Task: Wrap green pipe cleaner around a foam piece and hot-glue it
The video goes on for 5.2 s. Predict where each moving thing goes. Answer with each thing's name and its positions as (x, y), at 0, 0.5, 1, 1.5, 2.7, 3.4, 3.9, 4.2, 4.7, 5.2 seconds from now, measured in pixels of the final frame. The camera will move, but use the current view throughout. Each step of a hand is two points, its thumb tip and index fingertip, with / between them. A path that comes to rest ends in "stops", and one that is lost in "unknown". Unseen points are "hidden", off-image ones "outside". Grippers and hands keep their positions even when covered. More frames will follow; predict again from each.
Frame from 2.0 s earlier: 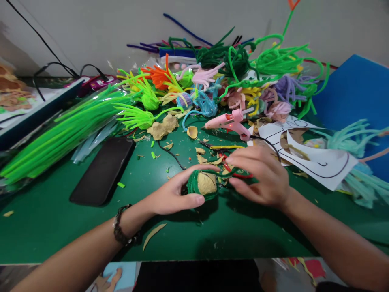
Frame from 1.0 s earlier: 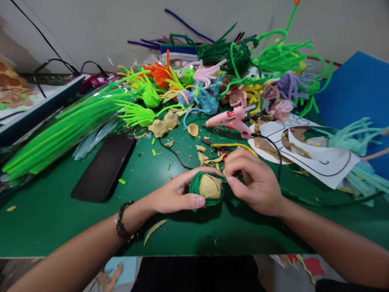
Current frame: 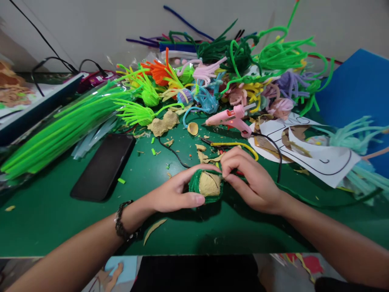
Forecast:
left hand: (211, 201)/(223, 174) (209, 196)/(220, 172) (210, 199)/(222, 175) (210, 199)/(222, 175) (218, 208)/(224, 170) (216, 195)/(216, 168) (211, 191)/(212, 170) (212, 192)/(211, 172) (211, 195)/(213, 171) (213, 197)/(219, 169)
right hand: (225, 175)/(225, 180) (220, 177)/(218, 177) (223, 176)/(221, 180) (242, 158)/(234, 169) (231, 147)/(226, 145) (216, 180)/(216, 179) (215, 182)/(217, 185) (217, 185)/(219, 189) (215, 182)/(221, 186) (238, 154)/(240, 161)

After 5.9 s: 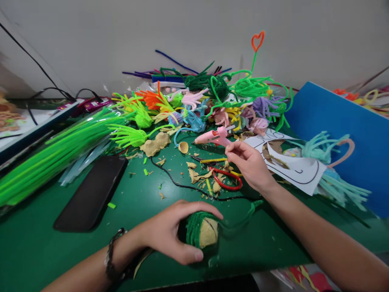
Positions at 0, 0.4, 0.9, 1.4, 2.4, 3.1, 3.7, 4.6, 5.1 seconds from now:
tan foam piece wrapped in green pipe cleaner: (204, 231) (205, 221) (198, 205) (192, 196) (191, 196) (190, 195) (189, 194) (188, 191) (186, 189)
pink hot glue gun: (215, 137) (215, 137) (215, 134) (260, 124) (239, 162) (240, 161) (241, 160) stops
left hand: (206, 263)/(221, 221) (208, 251)/(217, 206) (204, 227)/(205, 190) (203, 211)/(193, 181) (203, 209)/(190, 180) (201, 207)/(190, 178) (201, 206)/(188, 178) (199, 202)/(186, 176) (197, 199)/(183, 174)
right hand: (225, 154)/(228, 152) (234, 148)/(231, 146) (219, 141)/(217, 137) (241, 144)/(256, 141) (234, 172)/(249, 178) (241, 170)/(253, 181) (241, 170)/(253, 180) (245, 171)/(254, 177) (244, 170)/(253, 176)

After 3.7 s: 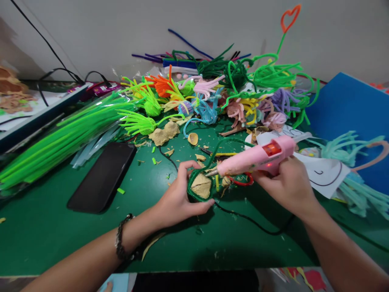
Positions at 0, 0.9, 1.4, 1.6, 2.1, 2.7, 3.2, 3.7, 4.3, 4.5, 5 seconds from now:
pink hot glue gun: (261, 156) (263, 156) (264, 157) (265, 157) (264, 158) (263, 161) (261, 163) (260, 165) stops
left hand: (211, 199)/(199, 170) (209, 196)/(197, 168) (207, 192)/(194, 166) (208, 192)/(195, 166) (208, 193)/(194, 165) (213, 195)/(192, 165) (213, 197)/(193, 166) (213, 197)/(195, 167) (215, 201)/(199, 170) (216, 203)/(201, 171) (215, 203)/(202, 172)
right hand: (257, 166)/(270, 177) (261, 167)/(271, 174) (261, 167)/(271, 174) (256, 166)/(275, 176) (260, 168)/(270, 174) (262, 172)/(272, 178) (260, 171)/(266, 177) (257, 172)/(263, 179) (255, 170)/(254, 175) (254, 171)/(252, 172) (254, 170)/(252, 170)

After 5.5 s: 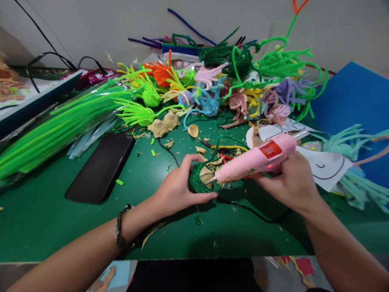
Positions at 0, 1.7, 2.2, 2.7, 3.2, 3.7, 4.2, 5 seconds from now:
tan foam piece wrapped in green pipe cleaner: (202, 178) (198, 171) (199, 173) (200, 174) (202, 176) (201, 177) (205, 185) (210, 198)
pink hot glue gun: (260, 160) (273, 156) (286, 120) (265, 131) (259, 131) stops
left hand: (215, 194)/(201, 163) (212, 184)/(198, 159) (211, 186)/(198, 159) (210, 187)/(197, 161) (204, 187)/(203, 161) (202, 178)/(208, 163) (200, 184)/(213, 174) (203, 167)/(229, 202)
right hand: (253, 165)/(257, 163) (260, 157)/(265, 159) (273, 135)/(279, 129) (259, 140)/(265, 133) (285, 129)/(281, 116) (215, 175)/(219, 175) (217, 178)/(226, 184) (219, 181)/(228, 186)

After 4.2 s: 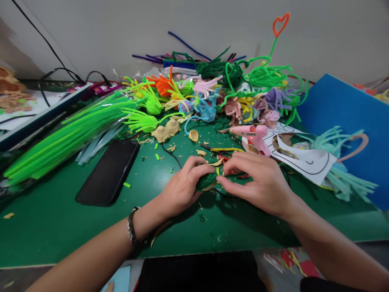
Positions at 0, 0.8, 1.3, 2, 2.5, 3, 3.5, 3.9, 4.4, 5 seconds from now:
tan foam piece wrapped in green pipe cleaner: (208, 182) (214, 193) (209, 188) (211, 191) (210, 191) (212, 192) (211, 195) (210, 193) (209, 196) (210, 192)
left hand: (203, 182)/(215, 172) (206, 165)/(229, 197) (206, 168)/(221, 178) (208, 181)/(225, 175) (204, 188)/(223, 173) (208, 189)/(223, 176) (206, 189)/(221, 182) (204, 186)/(219, 180) (205, 178)/(227, 179) (204, 165)/(204, 167)
right hand: (218, 174)/(226, 179) (220, 176)/(228, 181) (216, 171)/(221, 174) (213, 177)/(222, 178) (211, 173)/(217, 178) (209, 175)/(219, 178) (207, 178)/(216, 180) (218, 178)/(218, 182) (220, 176)/(219, 179) (219, 179)/(218, 182)

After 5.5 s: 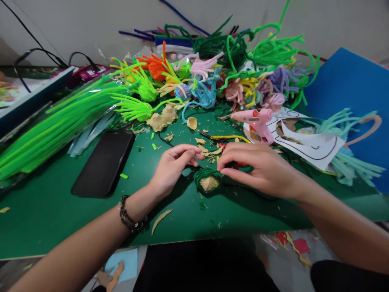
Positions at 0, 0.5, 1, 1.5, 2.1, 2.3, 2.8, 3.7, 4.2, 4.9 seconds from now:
tan foam piece wrapped in green pipe cleaner: (208, 182) (208, 182) (207, 182) (203, 181) (201, 183) (200, 183) (201, 184) (201, 182) (202, 168) (201, 165)
left hand: (198, 151)/(201, 153) (199, 156)/(198, 156) (197, 156)/(193, 154) (203, 160)/(200, 159) (192, 145)/(193, 160) (192, 145)/(197, 150) (188, 141)/(185, 159) (203, 189)/(214, 174) (210, 175)/(212, 152) (210, 172)/(212, 146)
right hand: (221, 171)/(219, 174) (221, 171)/(219, 174) (219, 172)/(218, 175) (213, 171)/(213, 174) (211, 176)/(211, 179) (212, 176)/(210, 180) (212, 178)/(211, 181) (213, 176)/(211, 178) (218, 165)/(213, 167) (218, 165)/(212, 166)

